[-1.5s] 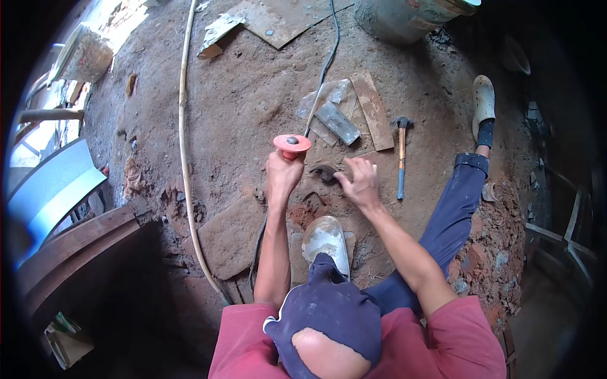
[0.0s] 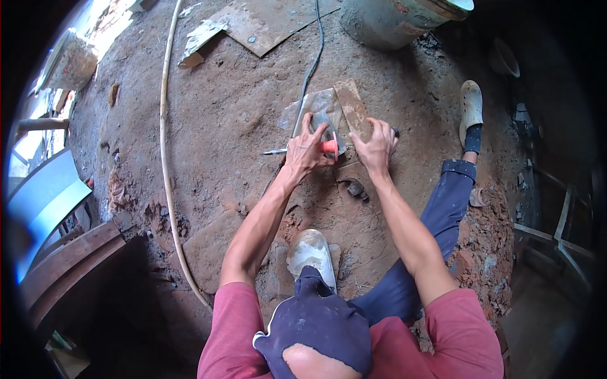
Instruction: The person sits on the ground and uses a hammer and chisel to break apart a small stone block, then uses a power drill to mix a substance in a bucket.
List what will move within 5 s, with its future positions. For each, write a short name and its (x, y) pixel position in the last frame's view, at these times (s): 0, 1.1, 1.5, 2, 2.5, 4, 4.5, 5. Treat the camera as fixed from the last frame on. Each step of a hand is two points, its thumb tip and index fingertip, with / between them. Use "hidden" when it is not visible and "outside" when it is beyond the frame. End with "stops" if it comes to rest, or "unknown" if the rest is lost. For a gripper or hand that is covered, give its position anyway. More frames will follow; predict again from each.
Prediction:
chisel with red hand guard: (322, 147) (300, 186) (312, 184) (311, 186) (323, 183) (358, 152) (334, 135) (323, 144)
short wooden plank: (354, 110) (424, 144) (416, 147) (426, 158) (399, 142) (328, 122) stops
gray rectangular stone block: (328, 131) (308, 163) (320, 163) (321, 166) (333, 163) (370, 137) (369, 138) (364, 131)
claw hammer with blue grip: (385, 163) (385, 163) (385, 163) (385, 163) (385, 163) (397, 158) (409, 162) (409, 162)
left hand: (331, 162)/(325, 124) (318, 191)/(299, 165) (329, 193)/(311, 165) (330, 196)/(310, 168) (335, 191)/(326, 165) (362, 166)/(361, 138) (342, 139)/(336, 126) (333, 143)/(325, 134)
right hand: (355, 134)/(369, 121) (418, 148)/(430, 141) (409, 147)/(428, 144) (417, 160)/(436, 157) (391, 150)/(407, 141) (393, 149)/(398, 155) (391, 146)/(405, 143) (357, 147)/(374, 135)

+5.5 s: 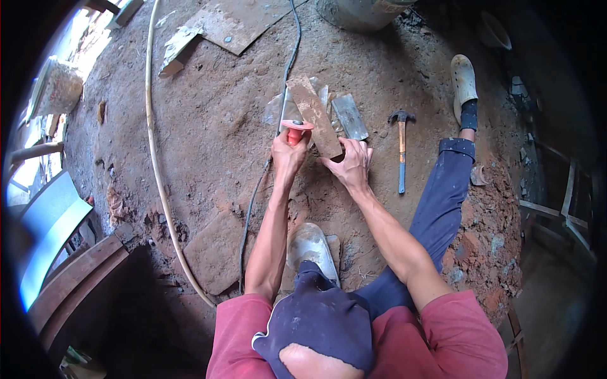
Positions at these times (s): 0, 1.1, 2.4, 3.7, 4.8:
chisel with red hand guard: (295, 134) (284, 179) (289, 162) (324, 106) (322, 101)
dark loose hammer head: hidden (345, 174) (359, 159) hidden hidden
left hand: (308, 127)/(302, 128) (306, 173)/(302, 162) (311, 150)/(310, 153) (312, 98)/(313, 86) (309, 96)/(315, 87)
right hand: (321, 157)/(343, 136) (341, 182)/(351, 167) (372, 154)/(357, 158) outside unknown

